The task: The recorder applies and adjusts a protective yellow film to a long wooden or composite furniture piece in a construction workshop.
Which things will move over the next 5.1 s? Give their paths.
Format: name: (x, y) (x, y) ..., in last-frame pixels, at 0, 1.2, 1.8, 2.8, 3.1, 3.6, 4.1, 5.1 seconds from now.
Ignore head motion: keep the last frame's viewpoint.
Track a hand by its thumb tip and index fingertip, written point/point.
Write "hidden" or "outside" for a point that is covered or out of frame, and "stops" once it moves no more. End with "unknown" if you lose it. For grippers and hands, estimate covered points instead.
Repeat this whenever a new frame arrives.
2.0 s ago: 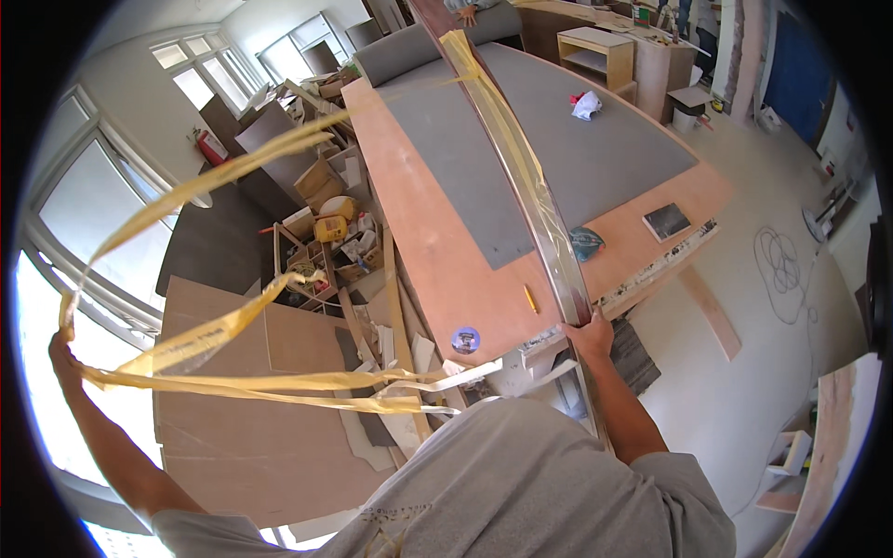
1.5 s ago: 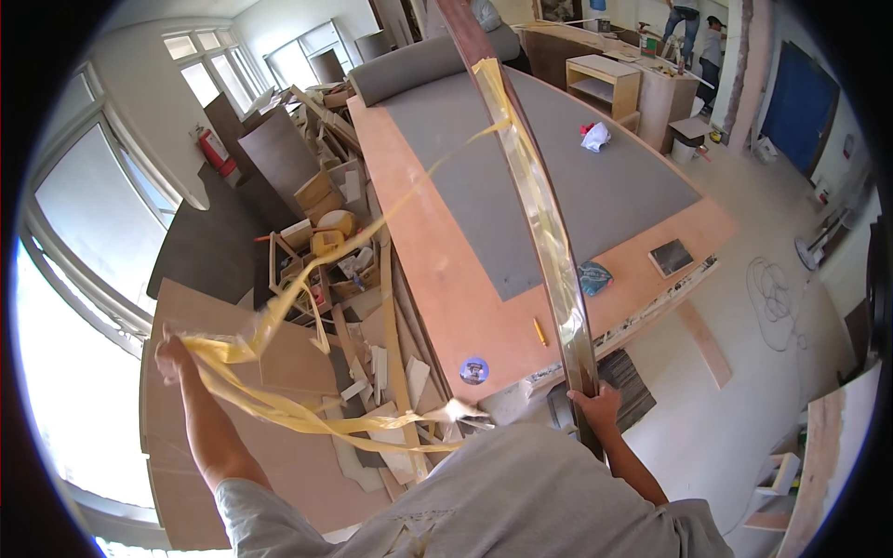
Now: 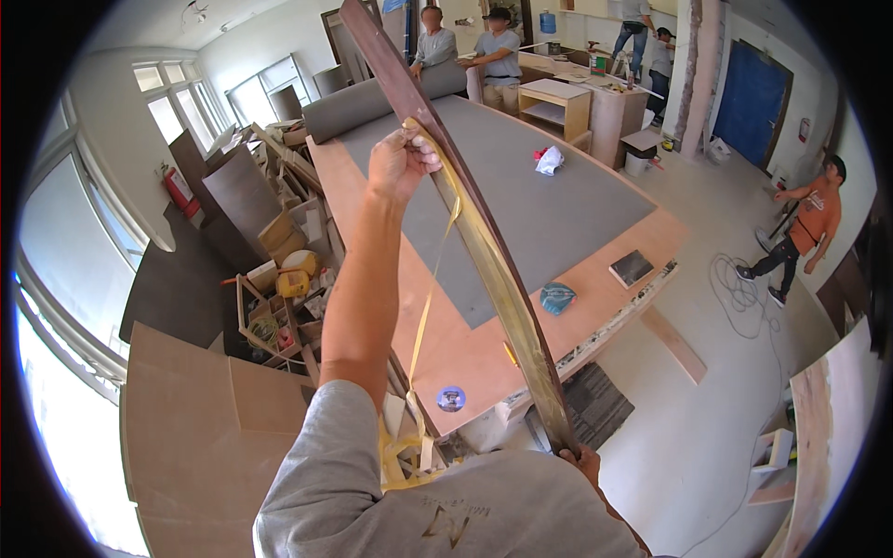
long maroon and tan trim board: (500, 272) (514, 269) (526, 243) (547, 243) (549, 254) (549, 237) (547, 211) (617, 210)
yellow protective film: (453, 195) (486, 190) (478, 130) (520, 134) (541, 160) (555, 226) (559, 258) (518, 342)
left hand: (414, 126)/(417, 135) (450, 118)/(455, 133) (574, 363)/(569, 366) (536, 96)/(506, 111) (528, 126)/(511, 134) (563, 300)/(550, 305) (573, 370)/(562, 372) (431, 473)/(420, 480)
right hand: (559, 451)/(571, 459) (565, 443)/(575, 453) (566, 390)/(574, 404) (576, 409)/(585, 428) (579, 409)/(587, 423) (578, 378)/(585, 391) (579, 318)/(585, 334) (627, 246)/(623, 267)

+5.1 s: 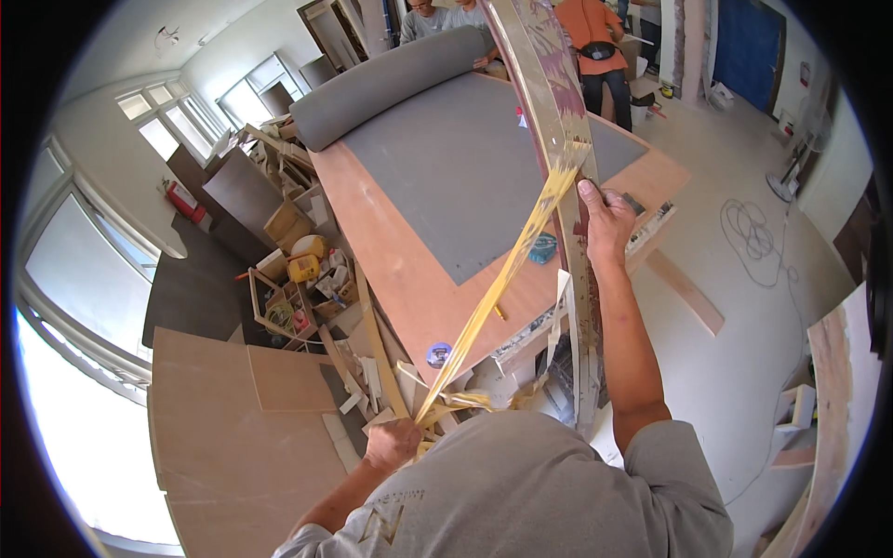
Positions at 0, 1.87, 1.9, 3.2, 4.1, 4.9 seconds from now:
long maroon and tan trim board: (569, 146) (803, 308) (801, 310) (758, 452) (736, 500) (721, 506)
yellow protective film: (495, 293) (384, 359) (379, 353) (452, 421) (460, 428) (460, 428)
left hand: (417, 429)/(406, 436) (299, 278)/(290, 276) (314, 272)/(311, 268) (366, 426)/(366, 417) (343, 387)/(342, 385) (450, 358)/(454, 350)
right hand: (584, 182)/(587, 206) (805, 332)/(808, 321) (802, 332)/(807, 322) (783, 436)/(804, 427) (788, 492)/(786, 491) (753, 507)/(767, 512)

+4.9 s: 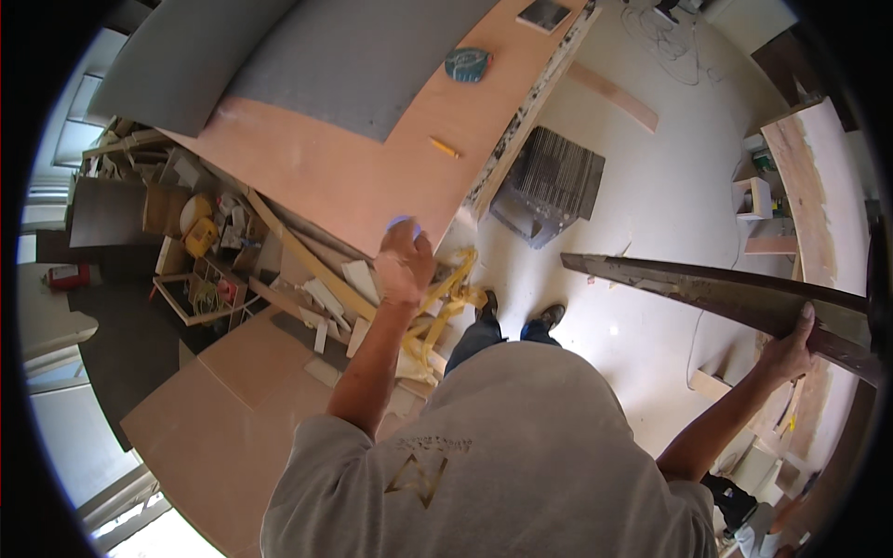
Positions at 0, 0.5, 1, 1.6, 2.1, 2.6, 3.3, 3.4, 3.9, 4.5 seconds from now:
long maroon and tan trim board: (774, 307) (782, 358) (797, 394) (799, 387) (798, 327) (794, 274) (811, 327) (828, 339) (853, 321) hidden
yellow pencil: (445, 146) (518, 140) (595, 139) hidden hidden hidden hidden hidden hidden (772, 227)
teal tape measure: (466, 64) (466, 64) (466, 64) (466, 64) (522, 89) outside (370, 94) (384, 82) stops
left hand: (418, 235)/(418, 223) (449, 169)/(445, 159) (573, 160)/(575, 129) (498, 92)/(477, 65) (520, 116)/(489, 86) outside (366, 88)/(333, 110) (357, 78)/(319, 101) (667, 163)/(666, 155) (740, 256)/(741, 224)
right hand: (809, 307)/(815, 311) (784, 359)/(791, 351) (783, 402)/(792, 351) (787, 390)/(777, 352) (804, 344)/(784, 310) (799, 284)/(779, 256) (765, 306)/(764, 296) (778, 306)/(776, 288) (803, 304)/(802, 282) unknown

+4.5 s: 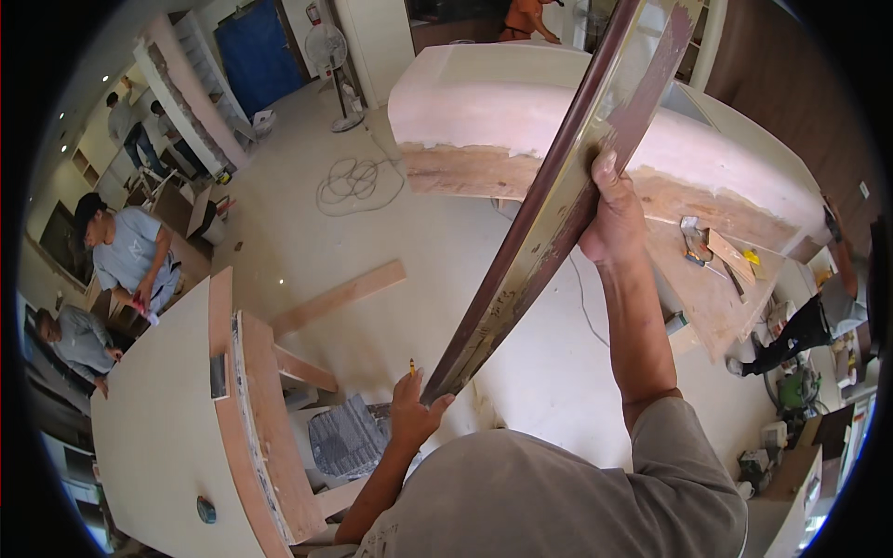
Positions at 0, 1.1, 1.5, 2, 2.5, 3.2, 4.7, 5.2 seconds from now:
long maroon and tan trim board: (593, 146) (602, 63) (612, 72) (560, 40) (460, 87) (443, 154) (616, 81) (606, 115)
yellow pencil: (413, 368) (449, 222) (480, 218) (436, 159) (336, 88) hidden hidden hidden
left hand: (449, 396)/(421, 372) (464, 247)/(454, 238) (494, 243)/(486, 229) (447, 174)/(446, 168) (344, 100)/(351, 92) (297, 103)/(318, 91) (288, 113)/(286, 113) (326, 90)/(331, 91)
right hand: (605, 154)/(574, 138) (623, 43)/(589, 30) (610, 48)/(577, 43) (537, 56)/(541, 61) (461, 126)/(480, 77) (432, 159)/(427, 113) (656, 89)/(639, 67) (628, 89)/(628, 71)

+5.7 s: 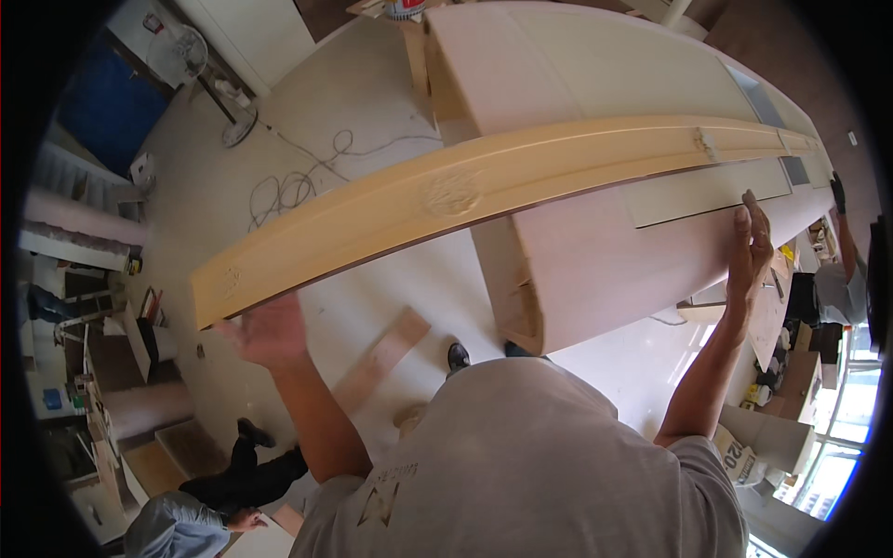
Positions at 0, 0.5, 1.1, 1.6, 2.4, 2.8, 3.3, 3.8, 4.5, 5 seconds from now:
long maroon and tan trim board: (586, 156) (609, 124) (672, 85) outside outside outside outside outside outside outside
yellow pencil: hidden hidden (305, 85) outside outside hidden outside (362, 47) outside (326, 27)
left hand: (219, 322)/(234, 260) (215, 245)/(222, 201) (364, 154)/(337, 94) (325, 17)/outside outside unknown
right hand: (740, 210)/(748, 195) (745, 216)/(755, 214) (702, 231)/(734, 220) (400, 91)/(494, 59) (347, 26)/outside outside (540, 38)/outside (495, 40)/(487, 44) outside (488, 37)/(489, 44)

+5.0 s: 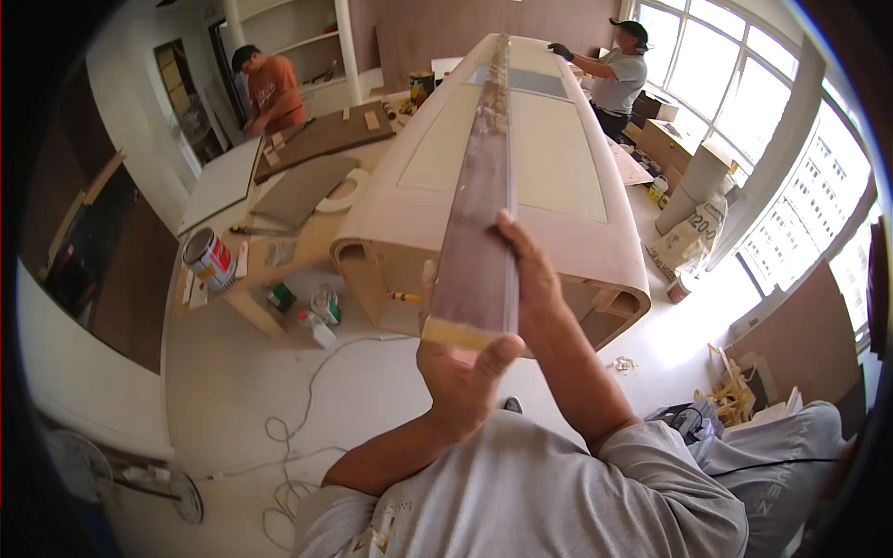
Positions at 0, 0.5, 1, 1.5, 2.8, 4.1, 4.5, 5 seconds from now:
long maroon and tan trim board: (487, 153) (534, 144) (541, 142) (555, 143) (593, 122) (610, 134) (605, 144) (605, 151)
yellow pencil: (405, 297) (507, 282) (535, 328) (539, 316) (578, 243) (593, 236) (587, 252) (582, 256)
left hand: (517, 340)/(458, 263) (513, 341)/(522, 260) (510, 353)/(535, 320) (514, 352)/(547, 317) (554, 283)/(587, 244) (573, 268)/(604, 234) (569, 279)/(595, 255) (561, 286)/(594, 255)
right hand: (504, 213)/(478, 219) (551, 209)/(498, 223) (531, 271)/(483, 280) (542, 264)/(499, 270) (575, 213)/(539, 214) (596, 204)/(563, 202) (631, 238)/(637, 218) (603, 256)/(606, 231)

